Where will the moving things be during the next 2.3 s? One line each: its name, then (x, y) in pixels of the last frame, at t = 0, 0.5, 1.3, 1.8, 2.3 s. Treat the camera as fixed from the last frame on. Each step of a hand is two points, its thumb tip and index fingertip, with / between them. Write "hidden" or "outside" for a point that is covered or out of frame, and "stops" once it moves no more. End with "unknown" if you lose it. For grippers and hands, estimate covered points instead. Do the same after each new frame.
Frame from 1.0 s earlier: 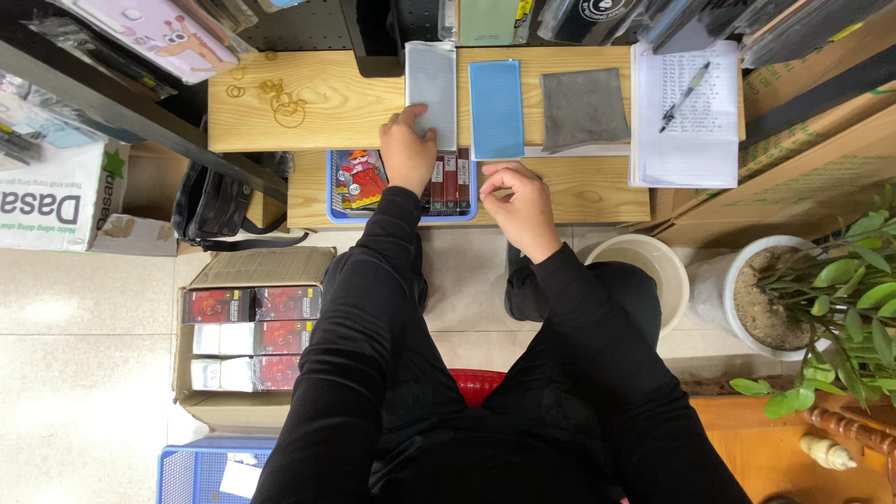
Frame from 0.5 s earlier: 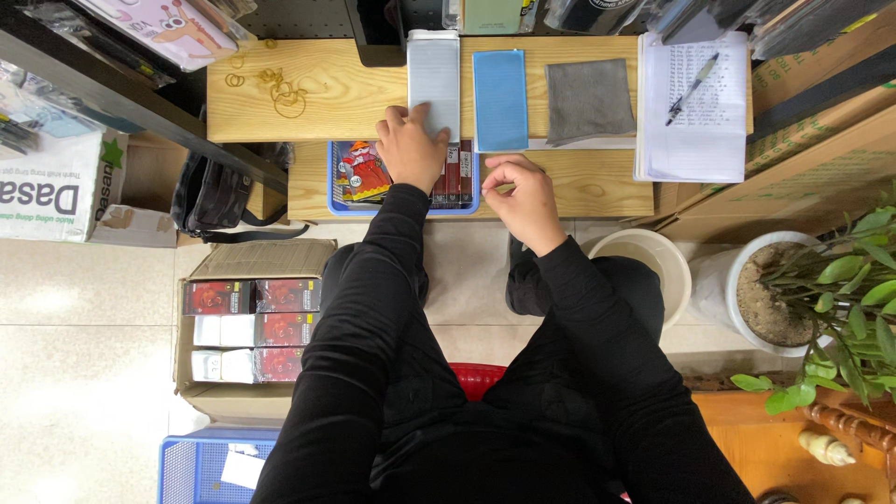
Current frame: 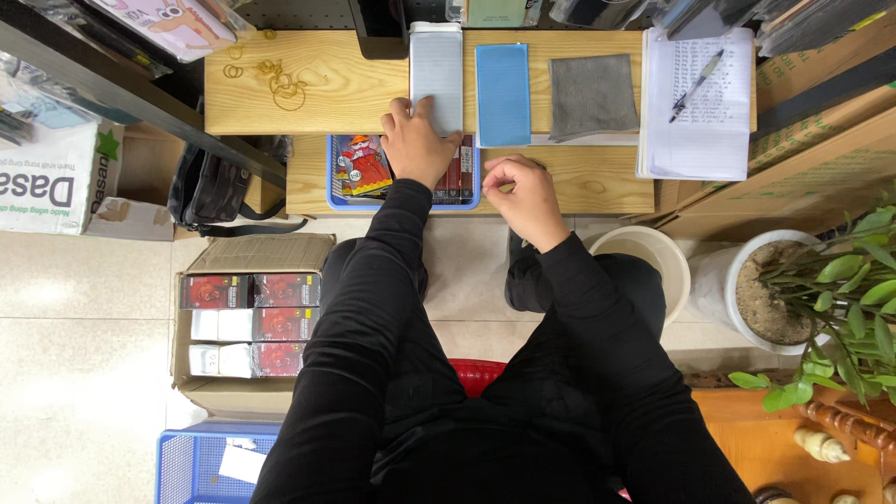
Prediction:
light blue rectangular film sheet: (503, 95) (503, 95) (504, 93) (523, 102) (716, 229)
left hand: (459, 145)/(431, 109) (462, 146)/(428, 110) (473, 154)/(455, 124) (338, 177)/(348, 188) (324, 388)/(329, 400)
right hand: (490, 196)/(488, 191) (507, 179)/(505, 173) (496, 138)/(529, 130) (530, 136)/(531, 145) (716, 268)/(713, 273)

